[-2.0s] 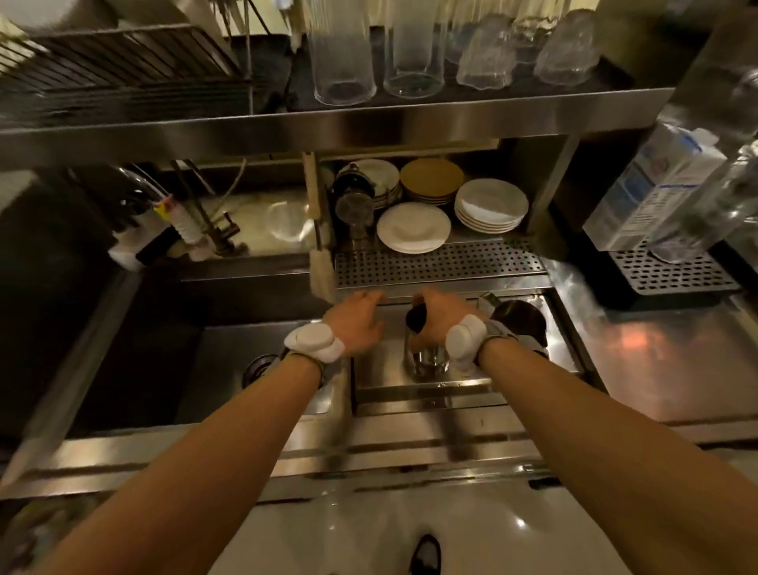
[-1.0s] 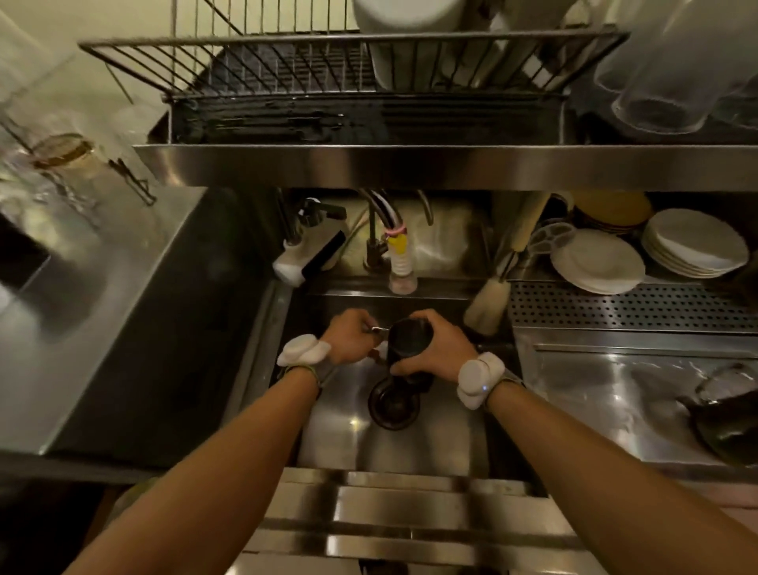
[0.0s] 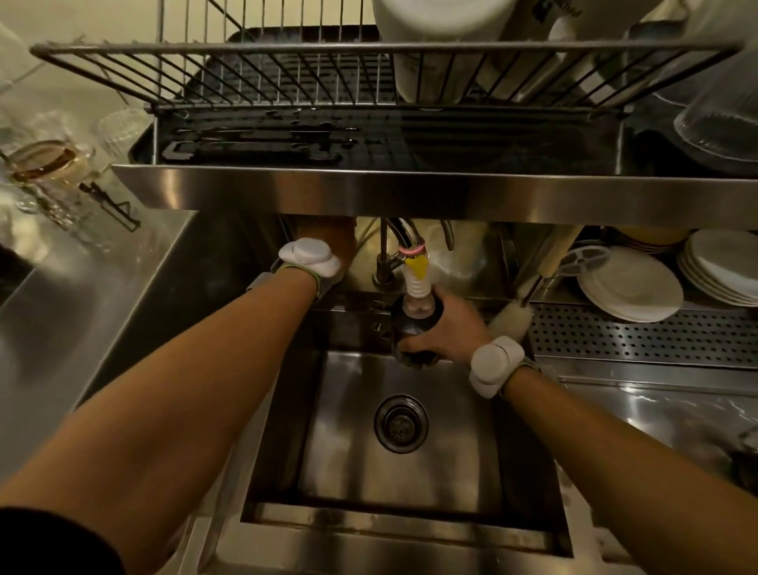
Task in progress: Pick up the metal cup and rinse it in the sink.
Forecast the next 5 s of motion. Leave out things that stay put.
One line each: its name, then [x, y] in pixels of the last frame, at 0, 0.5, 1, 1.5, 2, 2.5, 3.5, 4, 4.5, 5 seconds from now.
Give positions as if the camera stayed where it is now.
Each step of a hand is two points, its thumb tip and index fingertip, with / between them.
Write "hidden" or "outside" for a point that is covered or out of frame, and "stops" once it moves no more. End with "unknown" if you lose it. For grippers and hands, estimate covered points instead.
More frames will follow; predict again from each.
stainless steel cup with handle: [416, 331] [417, 334] [416, 339] [418, 340] [424, 337] [428, 345] [410, 346] [403, 351] [394, 348] [372, 331]
right hand: [397, 346]/[410, 297] [400, 348]/[410, 293] [398, 354]/[410, 301] [396, 355]/[411, 308] [404, 350]/[423, 298] [407, 352]/[422, 301] [394, 359]/[407, 309] [407, 376]/[427, 313] [420, 373]/[437, 317] [421, 369]/[438, 315]

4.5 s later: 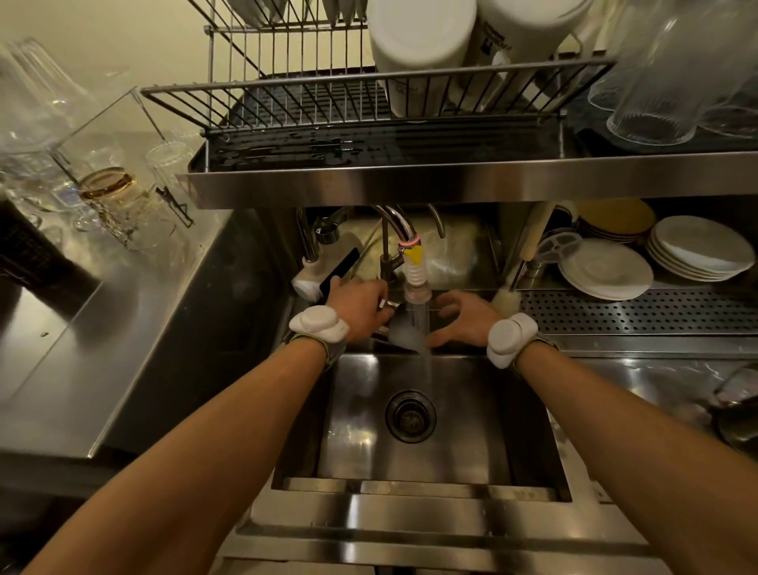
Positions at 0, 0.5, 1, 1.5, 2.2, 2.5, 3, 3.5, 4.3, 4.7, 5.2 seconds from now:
stainless steel cup with handle: [400, 325] [381, 310] [416, 325] [428, 315] [415, 323] [416, 326] [414, 321] [416, 318] [397, 328] [398, 330] [391, 327]
left hand: [392, 305]/[381, 302] [391, 300]/[382, 299] [391, 303]/[393, 314] [361, 299]/[362, 309] [354, 297]/[359, 310] [347, 293]/[354, 306] [356, 291]/[364, 306] [372, 290]/[375, 311] [387, 315]/[382, 326] [393, 317]/[382, 319] [389, 312]/[376, 320]
right hand: [424, 344]/[436, 301] [425, 340]/[437, 298] [408, 337]/[414, 299] [412, 323]/[421, 286] [406, 334]/[411, 302] [408, 335]/[411, 304] [409, 331]/[412, 298] [412, 329]/[414, 293] [424, 348]/[434, 299] [433, 353]/[438, 309] [434, 356]/[438, 305]

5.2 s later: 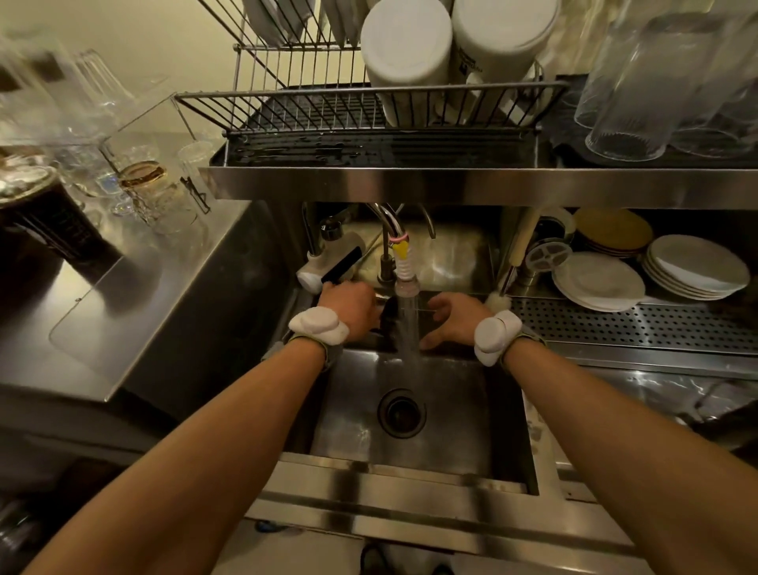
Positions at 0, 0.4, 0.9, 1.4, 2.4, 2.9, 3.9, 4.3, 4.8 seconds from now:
stainless steel cup with handle: [381, 317] [412, 317] [405, 313] [408, 310] [417, 316] [410, 314] [385, 326] [364, 298] [410, 319]
left hand: [380, 302]/[368, 310] [388, 305]/[398, 315] [356, 295]/[361, 315] [344, 281]/[354, 299] [350, 284]/[361, 306] [360, 285]/[368, 307] [384, 309]/[370, 314] [377, 300]/[371, 301] [387, 308]/[399, 319]
right hand: [418, 346]/[428, 301] [403, 343]/[420, 297] [388, 329]/[410, 294] [392, 325]/[411, 289] [398, 333]/[418, 296] [393, 329]/[408, 296] [409, 344]/[427, 307] [414, 341]/[430, 305] [398, 347]/[416, 303]

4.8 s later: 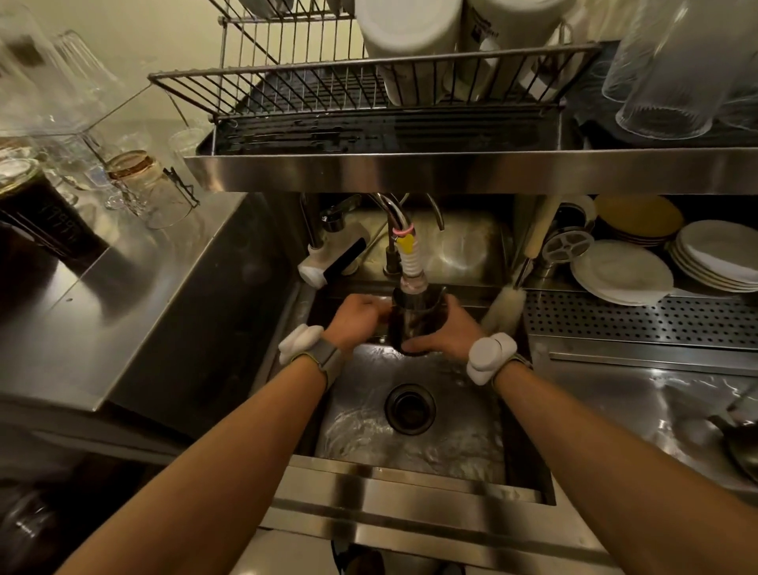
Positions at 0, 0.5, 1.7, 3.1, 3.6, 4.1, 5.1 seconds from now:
stainless steel cup with handle: [416, 318] [421, 311] [364, 279] [424, 320] [409, 334] [400, 332] [403, 318]
left hand: [391, 306]/[404, 318] [364, 283]/[375, 300] [379, 315]/[383, 306] [351, 301]/[369, 322] [403, 317]/[411, 322] [383, 326]/[395, 325] [363, 314]/[371, 326]
right hand: [403, 348]/[422, 300] [395, 329]/[427, 294] [421, 345]/[434, 318] [404, 309]/[428, 305] [413, 313]/[419, 317] [407, 311]/[397, 320] [438, 301]/[442, 315]

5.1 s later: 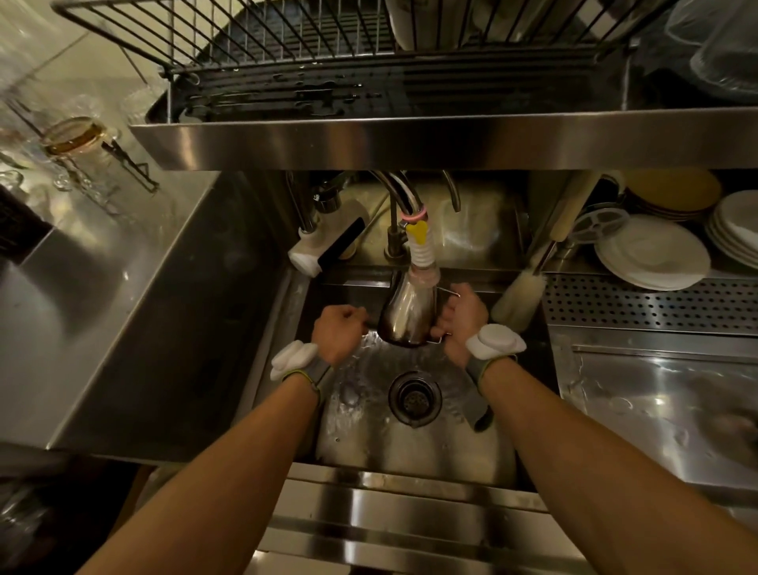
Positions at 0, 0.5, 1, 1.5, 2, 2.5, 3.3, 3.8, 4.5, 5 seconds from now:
stainless steel cup with handle: [410, 311] [426, 313] [421, 318] [412, 304] [410, 326] [411, 327] [429, 318] [423, 322] [423, 332] [426, 329]
left hand: [364, 307]/[374, 321] [371, 305]/[380, 319] [362, 308]/[371, 324] [361, 313]/[370, 332] [357, 306]/[366, 328] [424, 323]/[410, 311] [365, 284]/[387, 309] [385, 293]/[398, 313] [421, 297]/[428, 318] [423, 288]/[437, 309]
right hand: [448, 290]/[455, 308] [462, 293]/[468, 303] [454, 289]/[462, 299] [450, 279]/[456, 289] [416, 294]/[412, 307] [451, 299]/[463, 317] [405, 309]/[429, 302] [402, 309]/[423, 301] [433, 295]/[422, 308] [421, 292]/[417, 289]

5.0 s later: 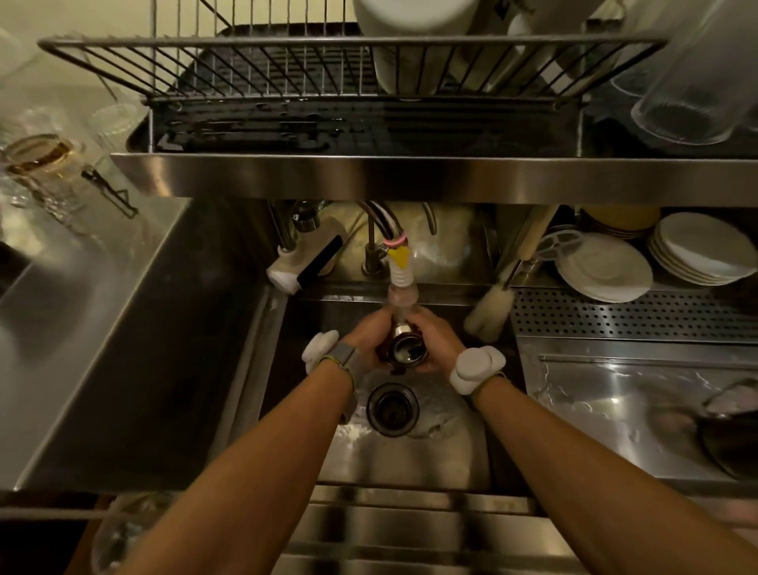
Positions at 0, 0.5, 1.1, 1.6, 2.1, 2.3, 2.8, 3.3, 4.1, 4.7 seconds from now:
stainless steel cup with handle: [405, 344] [406, 331] [386, 327] [412, 324] [388, 340] [390, 335] [404, 334] stops
left hand: [402, 304]/[416, 324] [383, 295]/[411, 323] [358, 307]/[362, 338] [359, 305]/[360, 334] [346, 312]/[349, 337] [345, 318]/[347, 344] [357, 284]/[336, 263] [348, 231]/[330, 223] [342, 230]/[323, 212] [344, 234]/[330, 204]
right hand: [400, 309]/[396, 306] [386, 353]/[418, 300] [373, 353]/[385, 315] [391, 343]/[413, 294] [374, 359]/[388, 315] [378, 349]/[403, 303] [385, 351]/[413, 300] [388, 349]/[417, 293] [384, 350]/[406, 301] [389, 352]/[410, 302]

